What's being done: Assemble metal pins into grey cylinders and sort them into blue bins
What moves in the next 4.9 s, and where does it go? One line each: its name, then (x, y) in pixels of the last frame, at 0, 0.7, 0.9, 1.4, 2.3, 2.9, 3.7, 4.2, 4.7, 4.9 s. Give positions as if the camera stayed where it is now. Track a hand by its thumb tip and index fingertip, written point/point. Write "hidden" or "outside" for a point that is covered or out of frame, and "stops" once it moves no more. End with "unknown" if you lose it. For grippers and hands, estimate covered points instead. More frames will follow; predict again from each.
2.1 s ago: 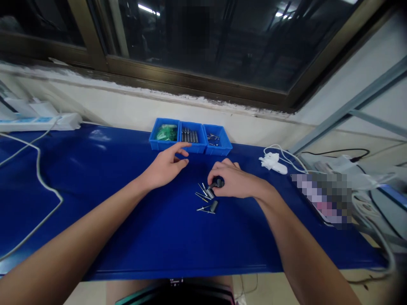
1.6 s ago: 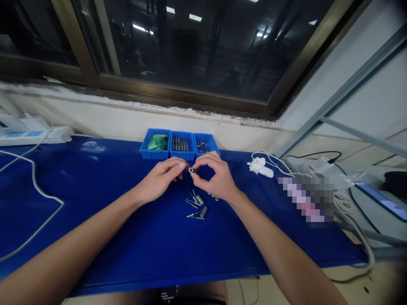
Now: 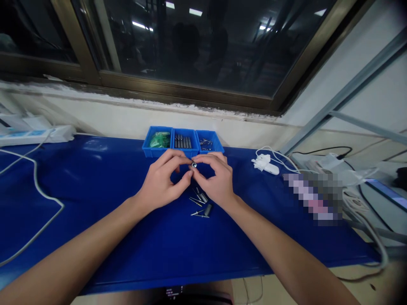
grey metal cylinder: (193, 165) (192, 135) hidden hidden hidden hidden hidden hidden hidden hidden
grey metal cylinder: (208, 209) (208, 209) (208, 209) (208, 209) (208, 209) (208, 209) (208, 209) (220, 203) (231, 196) (224, 194)
left hand: (190, 169)/(192, 164) (180, 168)/(186, 166) (179, 168)/(186, 167) (183, 171)/(189, 170) (183, 175)/(190, 173) (203, 198)/(203, 193) (204, 196)/(208, 194) (196, 180)/(203, 180) (207, 195)/(210, 188) (207, 198)/(209, 191)
right hand: (194, 164)/(192, 165) (193, 141)/(190, 137) (191, 140)/(187, 138) (190, 140)/(188, 141) (204, 167)/(212, 168) (214, 196)/(212, 191) (217, 197)/(214, 190) (218, 209)/(211, 209) (233, 200)/(231, 203) (227, 201)/(227, 195)

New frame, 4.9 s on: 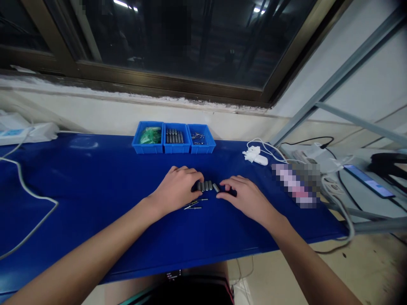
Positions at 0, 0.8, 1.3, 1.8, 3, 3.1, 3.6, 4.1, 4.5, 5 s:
grey metal cylinder: (216, 187) (202, 175) (184, 168) stops
grey metal cylinder: (211, 186) (198, 176) (181, 168) stops
grey metal cylinder: (207, 186) (195, 174) (178, 169) stops
grey metal cylinder: (203, 186) (184, 175) (174, 168) stops
grey metal cylinder: (199, 186) (181, 174) (170, 168) stops
thin metal pin: hidden hidden (190, 185) (188, 183) (183, 158) (184, 158) (208, 152) hidden hidden hidden
left hand: (200, 192)/(201, 185) (193, 178)/(197, 175) (173, 174)/(177, 167) (179, 174)/(180, 164) (181, 156)/(179, 165) (181, 156)/(179, 165) (184, 177)/(185, 174) (180, 174)/(183, 172) (181, 175)/(184, 172) (184, 178)/(186, 169)
right hand: (219, 193)/(219, 187) (201, 180)/(205, 181) (185, 173)/(183, 165) (191, 186)/(193, 186) (186, 157)/(186, 154) (187, 157)/(188, 154) (207, 140)/(215, 151) (191, 185)/(194, 183) (197, 189)/(197, 187) (191, 182)/(188, 171)

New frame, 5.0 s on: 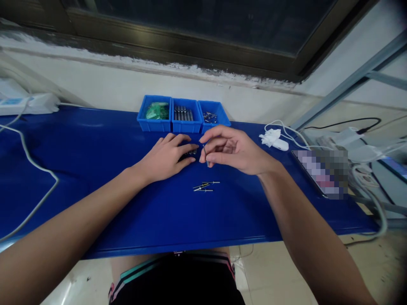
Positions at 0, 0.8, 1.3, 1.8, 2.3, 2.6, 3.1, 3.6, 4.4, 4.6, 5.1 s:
grey metal cylinder: (195, 150) (195, 150) (195, 150) (196, 150) (196, 140) (199, 123) (190, 105) hidden hidden hidden hidden
thin metal pin: (205, 152) (221, 133) hidden hidden hidden hidden hidden hidden hidden hidden hidden
left hand: (193, 159)/(196, 150) (191, 155)/(192, 144) (186, 154)/(185, 141) (187, 154)/(187, 144) (196, 144)/(191, 147) (189, 135)/(188, 141) (183, 141)/(184, 141) (184, 143)/(185, 142) (187, 153)/(186, 143) (188, 156)/(187, 147) (188, 157)/(188, 150)
right hand: (206, 160)/(201, 147) (219, 121)/(229, 132) (198, 147)/(198, 142) (196, 153)/(195, 148) (198, 149)/(193, 138) (198, 129)/(195, 122) (191, 111)/(191, 111) (192, 112)/(191, 111) (193, 112)/(190, 114) (191, 152)/(190, 143) (192, 156)/(191, 150)

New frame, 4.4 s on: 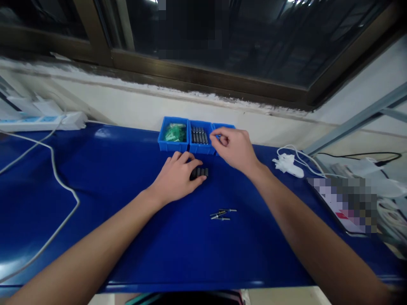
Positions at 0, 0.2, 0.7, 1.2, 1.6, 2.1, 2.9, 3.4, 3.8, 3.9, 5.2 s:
left hand: (203, 177)/(201, 165) (203, 179)/(202, 168) (203, 180)/(202, 171) (209, 174)/(204, 170) (211, 172)/(204, 176) (210, 169)/(206, 178) (210, 173)/(204, 179) (212, 174)/(206, 181) (212, 174)/(207, 183) (213, 174)/(207, 182) (222, 174)/(208, 178)
right hand: (211, 138)/(208, 139) (208, 176)/(205, 166) (207, 179)/(205, 172) (212, 178)/(214, 169) (209, 181)/(209, 172) (206, 179)/(207, 169) (207, 182)/(208, 172) (207, 182)/(209, 174) (207, 182)/(211, 175) (208, 183)/(212, 175) (210, 182)/(211, 175)

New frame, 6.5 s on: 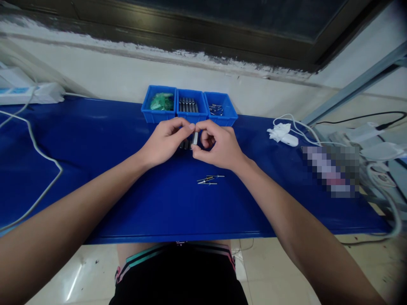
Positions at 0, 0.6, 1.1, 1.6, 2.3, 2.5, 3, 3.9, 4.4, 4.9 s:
grey metal cylinder: (195, 138) (192, 143) (198, 101) (197, 100) (198, 100) (198, 98) hidden hidden hidden hidden
left hand: (199, 126)/(191, 137) (198, 130)/(194, 136) (188, 137)/(194, 137) (191, 141)/(195, 139) (191, 141)/(196, 140) (192, 142)/(196, 140) (190, 138)/(196, 136) (184, 148)/(187, 143) (187, 149)/(187, 144) (187, 149)/(187, 144)
right hand: (196, 147)/(193, 136) (193, 151)/(194, 142) (198, 105)/(199, 102) (196, 107)/(199, 106) (202, 103)/(202, 106) (203, 102)/(202, 105) (203, 97)/(201, 100) (192, 150)/(191, 141) (192, 150)/(190, 144) (194, 146)/(191, 145)

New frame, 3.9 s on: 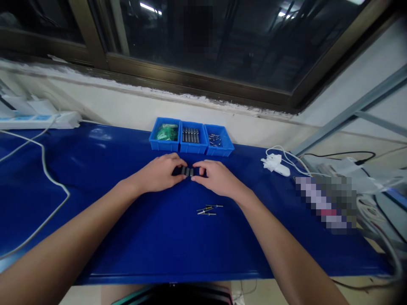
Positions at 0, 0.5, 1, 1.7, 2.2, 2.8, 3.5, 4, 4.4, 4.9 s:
grey metal cylinder: (191, 172) (192, 172) (193, 172) (193, 132) (189, 133) hidden hidden hidden hidden hidden
grey metal cylinder: (188, 171) (188, 171) (188, 171) (188, 171) (188, 171) (188, 171) (188, 171) (192, 179) (195, 176) (197, 172)
right hand: (192, 178)/(191, 167) (193, 177)/(191, 170) (194, 173)/(192, 172) (194, 136)/(192, 137) (190, 137)/(190, 137) (189, 132)/(187, 136) (192, 182)/(191, 171) (191, 183)/(193, 176) (196, 178)/(200, 178) (197, 177)/(192, 171)

